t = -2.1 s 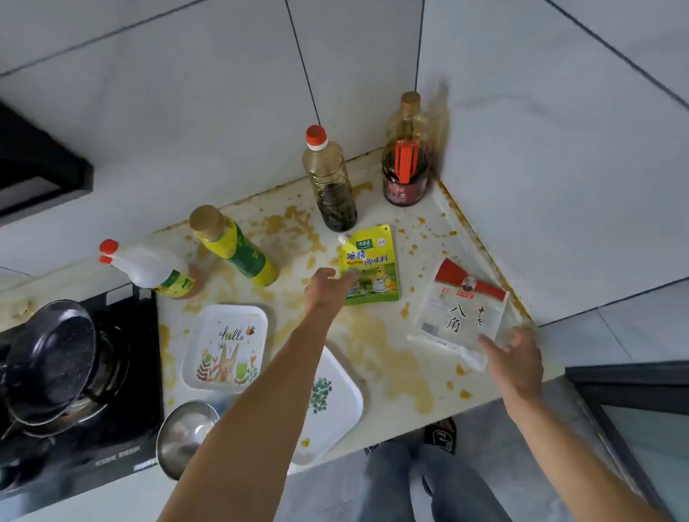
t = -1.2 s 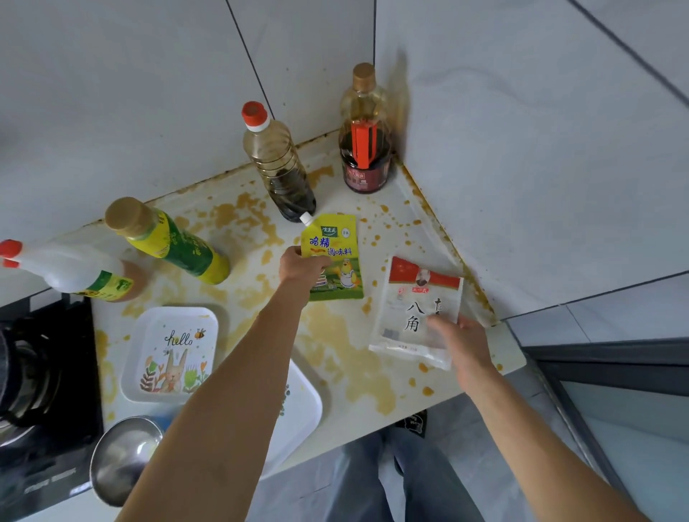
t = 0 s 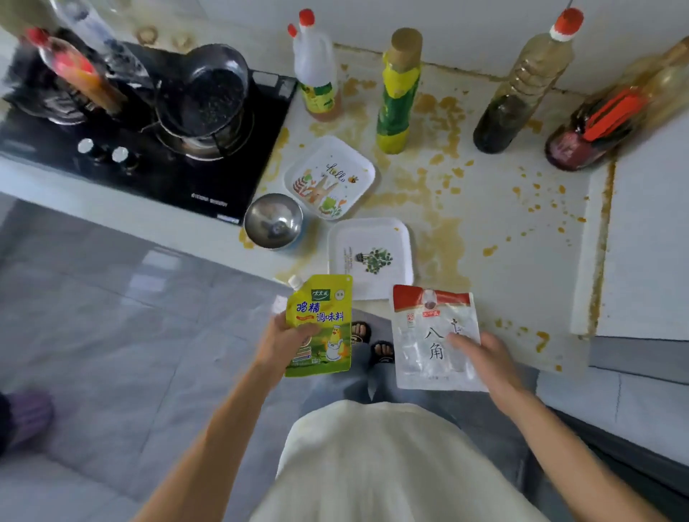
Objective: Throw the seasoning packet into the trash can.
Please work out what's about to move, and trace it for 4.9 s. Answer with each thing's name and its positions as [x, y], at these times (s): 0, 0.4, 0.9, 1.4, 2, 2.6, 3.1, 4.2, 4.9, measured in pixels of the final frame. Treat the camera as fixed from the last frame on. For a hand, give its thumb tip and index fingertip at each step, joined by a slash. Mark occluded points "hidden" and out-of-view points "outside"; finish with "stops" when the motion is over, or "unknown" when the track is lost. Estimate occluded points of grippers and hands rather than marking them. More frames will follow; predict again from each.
yellow-green spouted seasoning pouch: [320, 326] [250, 449] outside [44, 494] outside outside outside outside outside
white and red star anise packet: [436, 338] [338, 336] [221, 381] [150, 336] outside outside outside outside outside
left hand: [319, 331]/[318, 321] [253, 455]/[249, 447] outside [53, 496]/[50, 494] outside outside outside outside outside
right hand: [449, 335]/[445, 335] [344, 329]/[339, 332] [217, 378]/[219, 378] [140, 331]/[141, 334] outside outside outside outside outside

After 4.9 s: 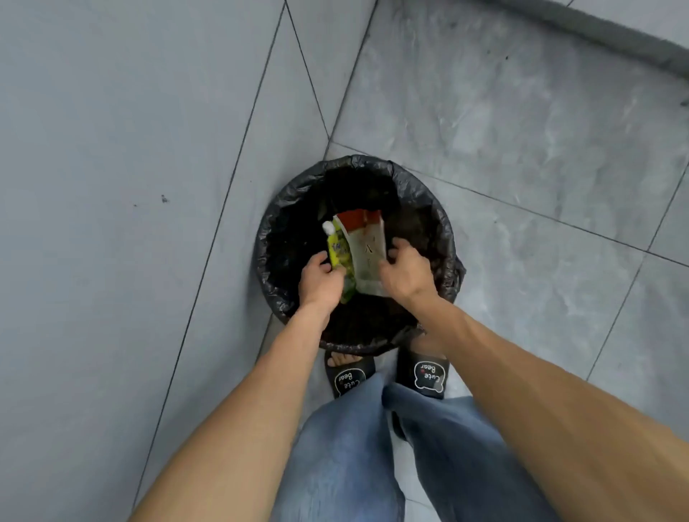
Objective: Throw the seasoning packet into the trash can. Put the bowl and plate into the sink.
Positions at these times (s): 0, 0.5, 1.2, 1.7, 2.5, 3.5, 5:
left hand: [342, 268]/[329, 255] [326, 509]/[341, 466] unknown
right hand: [383, 262]/[391, 246] outside/[586, 499] unknown

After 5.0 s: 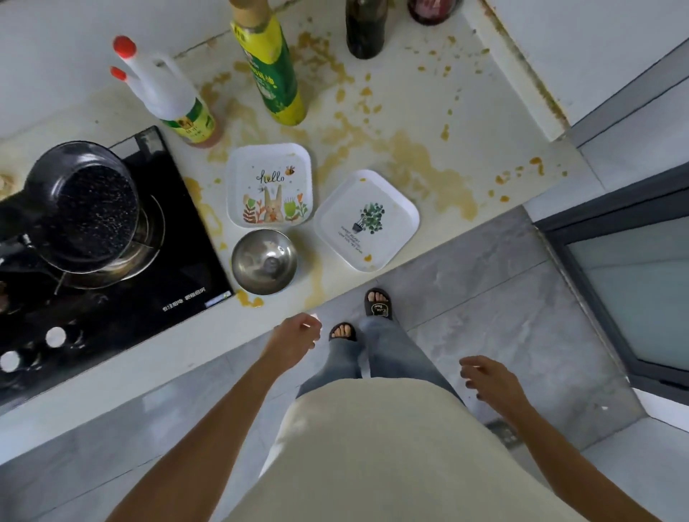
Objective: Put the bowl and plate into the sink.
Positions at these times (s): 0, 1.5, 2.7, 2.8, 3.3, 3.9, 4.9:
white square hello rabbit plate: [270, 185] [272, 183] [362, 205] [363, 205] [375, 218] [382, 229] [348, 262]
white square plate with plant print: [367, 221] [372, 219] [417, 183] hidden hidden hidden hidden
small steel bowl with blue exterior: [264, 262] [264, 262] [264, 262] [264, 262] [264, 262] [266, 262] [250, 378]
left hand: [311, 327]/[319, 332] [231, 195]/[235, 202] [307, 206]/[314, 206] [309, 205]/[317, 204] [231, 239]/[240, 231] [259, 284]/[258, 278] [252, 401]/[256, 388]
right hand: [466, 369]/[460, 366] [408, 235]/[401, 242] [394, 194]/[391, 194] [394, 207]/[393, 197] [409, 216]/[401, 204] [414, 225]/[407, 213] [371, 241]/[355, 238]

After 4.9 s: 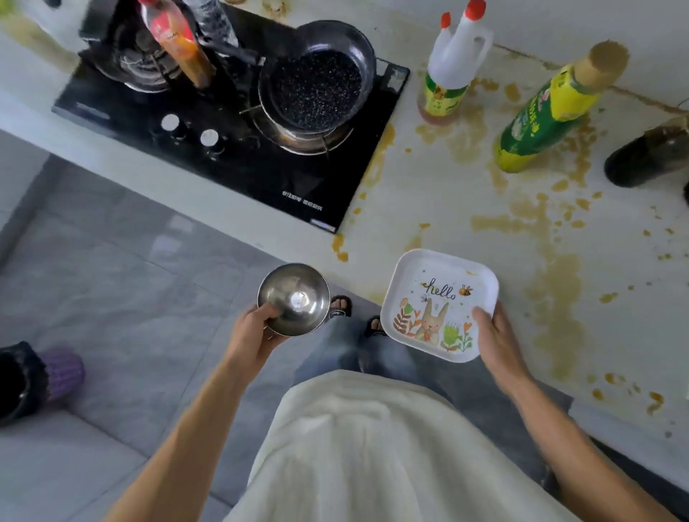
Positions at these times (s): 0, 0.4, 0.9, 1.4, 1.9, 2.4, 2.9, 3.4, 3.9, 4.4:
white square hello rabbit plate: [439, 305] [312, 294] [192, 314] [109, 260] outside outside outside outside outside outside
small steel bowl with blue exterior: [294, 299] [194, 414] [93, 487] outside outside outside outside outside outside outside
left hand: [279, 314]/[286, 308] [207, 431]/[209, 419] [133, 498]/[134, 491] [31, 409]/[30, 407] outside outside outside outside outside outside
right hand: [475, 311]/[468, 297] [346, 280]/[335, 270] [216, 295]/[212, 291] [135, 239]/[124, 242] outside outside outside outside outside outside

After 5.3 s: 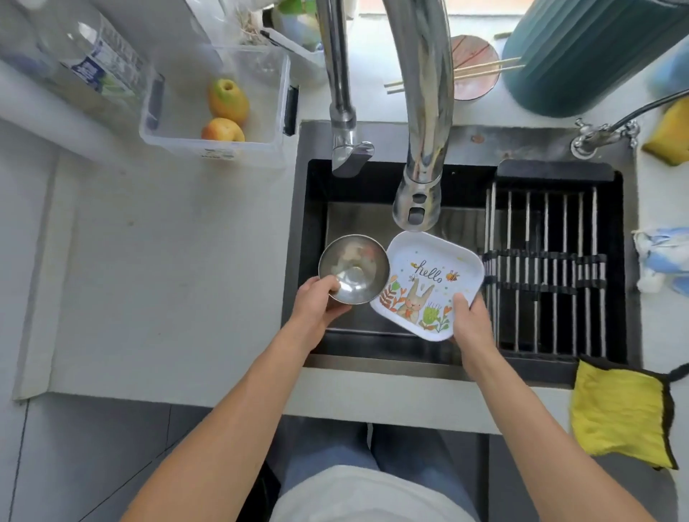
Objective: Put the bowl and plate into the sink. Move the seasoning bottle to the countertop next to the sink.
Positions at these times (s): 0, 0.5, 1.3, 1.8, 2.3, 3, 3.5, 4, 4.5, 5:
left hand: [338, 289]/[341, 283] [346, 281]/[346, 274] [343, 298]/[346, 295] [328, 390]/[336, 384] [327, 418]/[333, 422] outside outside outside outside outside
right hand: [458, 297]/[454, 287] [450, 284]/[443, 283] [438, 304]/[443, 294] [472, 404]/[459, 409] [501, 518]/[485, 518] outside outside outside outside outside

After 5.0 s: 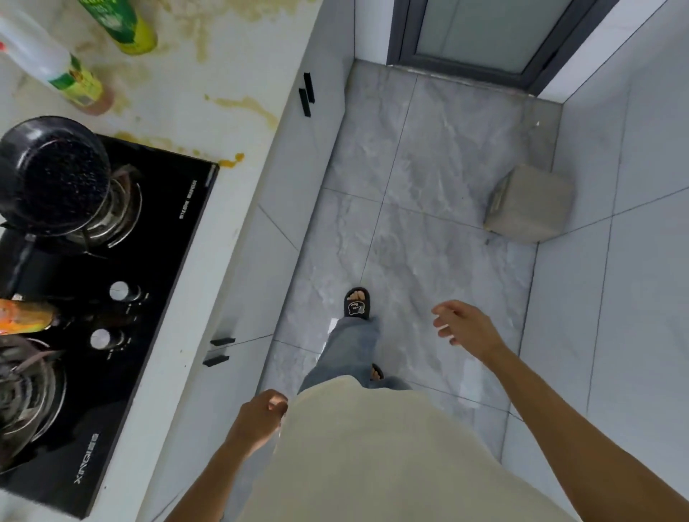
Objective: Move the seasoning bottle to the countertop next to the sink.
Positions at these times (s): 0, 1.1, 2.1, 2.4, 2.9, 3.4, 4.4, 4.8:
white jug bottle with red caps: [54, 62] [54, 62] [54, 62] [54, 62] [49, 66] [48, 65] [167, 96] [200, 126]
green and yellow bottle with gold cap: [121, 22] [121, 22] [121, 22] [121, 22] [109, 11] [114, 18] [228, 36] [251, 41]
left hand: [280, 406]/[288, 411] [314, 190]/[320, 191] [240, 126]/[241, 114] [177, 90]/[172, 86] [87, 55]/[48, 101] [82, 52]/[45, 73] [205, 83]/[164, 107] [232, 107]/[201, 139]
right hand: [441, 311]/[435, 316] [432, 102]/[430, 111] [312, 34]/[314, 39] [212, 4]/[206, 1] [105, 13]/outside [104, 14]/[106, 3] [221, 25]/[212, 9] [252, 29]/[242, 14]

